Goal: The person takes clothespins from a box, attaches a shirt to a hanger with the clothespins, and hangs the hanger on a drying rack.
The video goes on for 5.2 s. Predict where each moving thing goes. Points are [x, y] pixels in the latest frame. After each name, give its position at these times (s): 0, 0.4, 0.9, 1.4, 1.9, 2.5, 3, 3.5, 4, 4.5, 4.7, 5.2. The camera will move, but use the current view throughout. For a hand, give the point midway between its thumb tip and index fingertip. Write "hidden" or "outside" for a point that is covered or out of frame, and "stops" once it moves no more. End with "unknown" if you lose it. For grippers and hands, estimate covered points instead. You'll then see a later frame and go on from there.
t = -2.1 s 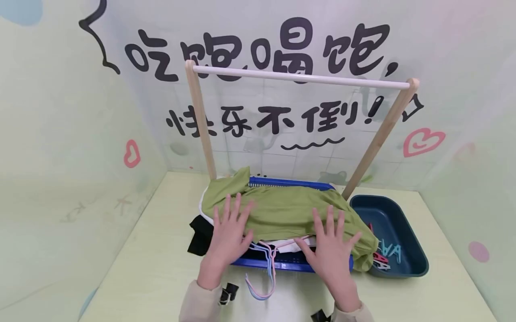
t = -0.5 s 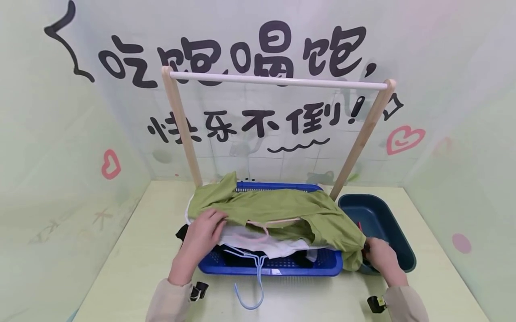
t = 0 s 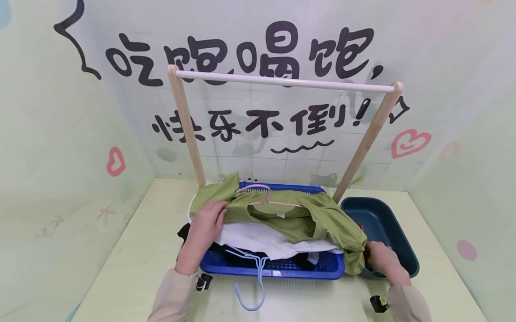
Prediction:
green T-shirt: [281, 215] [281, 215] [281, 214] [281, 215] [279, 214] [279, 213] [290, 212] [285, 210] [285, 211] [286, 209] [294, 209] [276, 211]
pink hanger: [266, 202] [266, 197] [265, 196] [266, 196] [268, 190] [268, 189] [269, 184] [270, 186] [270, 187] [269, 186] [269, 185] [267, 189]
red clothespin: hidden hidden [378, 247] [377, 235] [334, 219] [263, 209] [242, 198] [232, 193] stops
right hand: [359, 256] [357, 255] [368, 248] [366, 234] [328, 219] [256, 207] [235, 195] [223, 192] [221, 194] [227, 194] [242, 197] [284, 209]

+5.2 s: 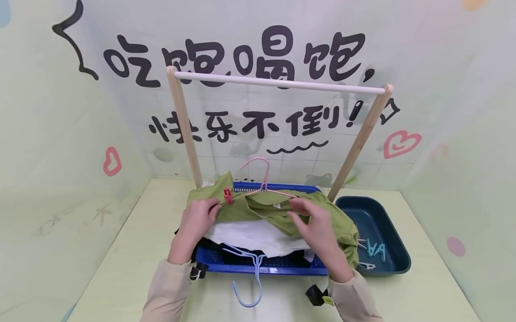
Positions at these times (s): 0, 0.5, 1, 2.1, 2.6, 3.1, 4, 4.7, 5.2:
gray clothespin: [368, 266] [368, 266] hidden hidden hidden hidden [373, 223] [336, 204] [317, 197]
right hand: [281, 208] [310, 215] [342, 223] [356, 257] unknown

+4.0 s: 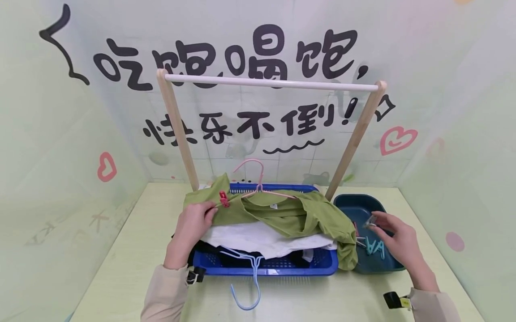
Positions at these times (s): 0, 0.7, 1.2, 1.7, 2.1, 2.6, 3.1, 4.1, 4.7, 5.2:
green T-shirt: [270, 212] [271, 212] [270, 212] [271, 212] [271, 213] [271, 214] [279, 202] [289, 173] [302, 179] [309, 185]
pink hanger: [260, 191] [259, 190] [260, 192] [260, 192] [261, 193] [260, 195] [262, 174] [297, 110] [312, 119] [307, 129]
red clothespin: [223, 199] [224, 199] [224, 200] [224, 201] [224, 203] [224, 204] [223, 182] [250, 110] [270, 116] [270, 124]
gray clothespin: [370, 221] [332, 203] [313, 197] [307, 199] [308, 196] [307, 198] [321, 182] [359, 136] [367, 147] [359, 158]
left hand: [210, 208] [210, 209] [210, 210] [210, 211] [210, 211] [209, 212] [209, 192] [233, 126] [254, 129] [254, 136]
right hand: [364, 222] [330, 200] [309, 194] [302, 196] [301, 197] [304, 207] [320, 192] [360, 153] [367, 162] [359, 172]

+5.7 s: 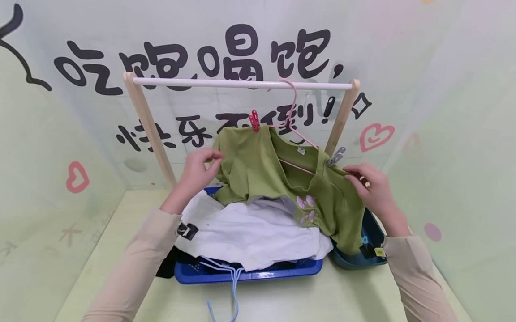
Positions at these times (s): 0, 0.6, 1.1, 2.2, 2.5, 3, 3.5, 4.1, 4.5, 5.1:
white T-shirt: [253, 233] [253, 233] [253, 233] [249, 233] [249, 233] [248, 233] [247, 227] [246, 221] stops
light blue hanger: [235, 270] [235, 270] [235, 270] [233, 272] [233, 272] [233, 270] [233, 253] [234, 227] [237, 213] [236, 206]
teal clothespin: hidden hidden hidden hidden hidden [368, 237] [370, 227] [354, 225] [332, 220] [307, 219]
left hand: [215, 159] [189, 212] [184, 230] [174, 248] [176, 246] [173, 244] [172, 234] [173, 226] [173, 222] [172, 221]
right hand: [339, 174] [352, 206] [354, 229] [360, 245] [360, 247] [365, 244] [366, 229] [353, 222] [334, 223] [304, 216]

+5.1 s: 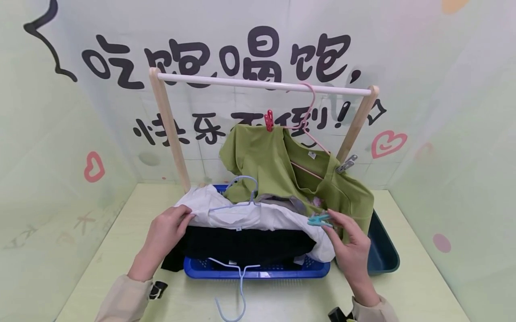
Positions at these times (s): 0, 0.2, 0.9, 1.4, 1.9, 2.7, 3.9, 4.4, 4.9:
white T-shirt: [258, 217] [258, 217] [252, 217] [273, 217] [264, 217] hidden [268, 216] [248, 215] [252, 215]
teal clothespin: [320, 220] [307, 217] [250, 214] [220, 211] [202, 210] [199, 212] [200, 207] stops
right hand: [317, 217] [305, 214] [249, 211] [216, 210] [194, 208] [189, 207] [207, 209] [238, 218] [270, 227]

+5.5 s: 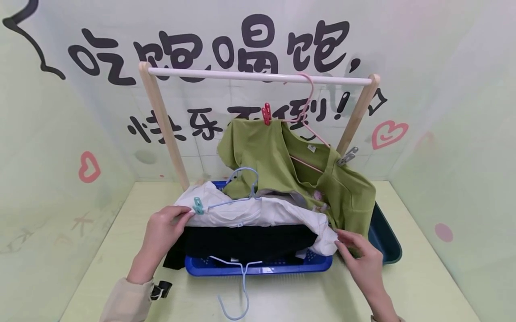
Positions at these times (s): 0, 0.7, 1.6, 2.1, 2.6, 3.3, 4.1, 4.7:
gray clothespin: hidden hidden hidden hidden [354, 239] [360, 239] [321, 214] [297, 205]
right hand: [329, 238] [341, 239] [345, 237] [346, 239] [348, 242] [356, 240] [321, 217] [295, 208]

